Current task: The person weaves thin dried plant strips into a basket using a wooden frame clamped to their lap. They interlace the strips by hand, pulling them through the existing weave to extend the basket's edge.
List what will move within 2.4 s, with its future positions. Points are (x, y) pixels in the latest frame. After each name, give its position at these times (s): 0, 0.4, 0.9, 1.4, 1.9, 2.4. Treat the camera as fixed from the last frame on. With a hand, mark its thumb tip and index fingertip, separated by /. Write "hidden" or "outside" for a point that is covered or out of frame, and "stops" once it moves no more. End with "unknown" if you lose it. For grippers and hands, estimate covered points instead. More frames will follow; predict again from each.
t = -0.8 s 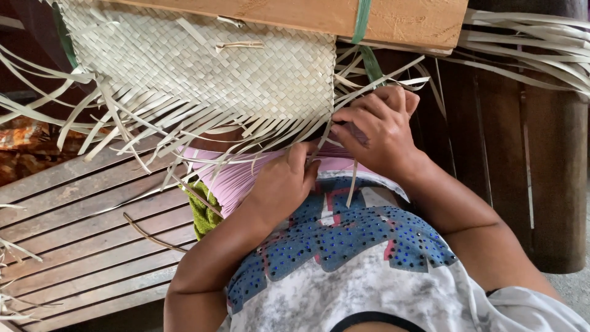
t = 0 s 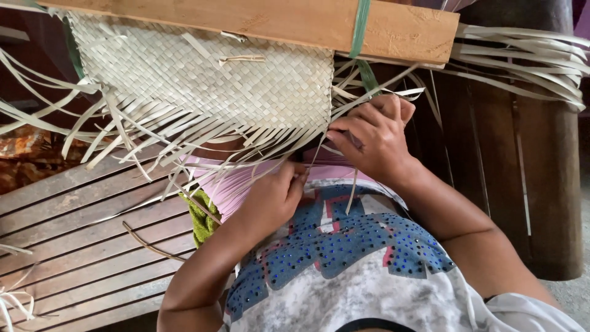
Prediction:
thin dried plant strip: (317, 151) (327, 149) (326, 133) (325, 134) (316, 130) (312, 129)
left hand: (306, 181)/(304, 175) (320, 156)/(314, 143) (323, 148)/(324, 133) (314, 146)/(313, 135) (311, 140)/(311, 143) (313, 140)/(307, 148)

